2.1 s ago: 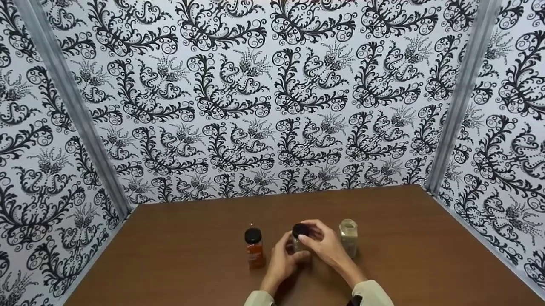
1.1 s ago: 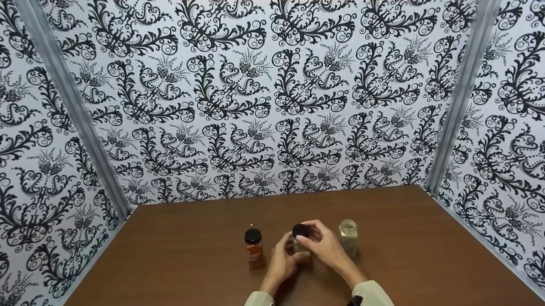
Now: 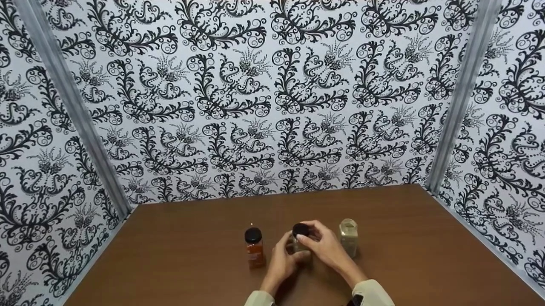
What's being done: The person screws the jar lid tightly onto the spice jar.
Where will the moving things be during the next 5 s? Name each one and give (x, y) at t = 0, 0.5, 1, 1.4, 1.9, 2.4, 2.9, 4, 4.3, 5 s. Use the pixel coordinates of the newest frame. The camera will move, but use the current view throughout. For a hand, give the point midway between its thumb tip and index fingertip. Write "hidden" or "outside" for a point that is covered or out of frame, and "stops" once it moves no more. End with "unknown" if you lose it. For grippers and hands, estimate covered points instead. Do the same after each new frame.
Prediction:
left hand: (307, 244) (308, 244) (307, 244) (307, 244) (303, 239) (304, 230) (311, 217) (344, 235) (345, 236) (352, 234)
right hand: (300, 233) (300, 231) (299, 233) (299, 233) (303, 226) (315, 216) (335, 213) (363, 256) (363, 268) (361, 296)

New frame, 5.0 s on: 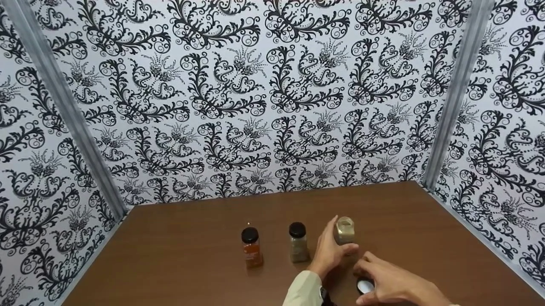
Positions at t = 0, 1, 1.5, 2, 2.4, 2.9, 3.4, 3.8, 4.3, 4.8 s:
black lid with white liner: (365, 286) (361, 276) (355, 249) (349, 226) (350, 214) (347, 217) stops
right hand: (358, 293) (358, 284) (350, 254) (348, 228) (350, 214) (348, 219) (346, 224) stops

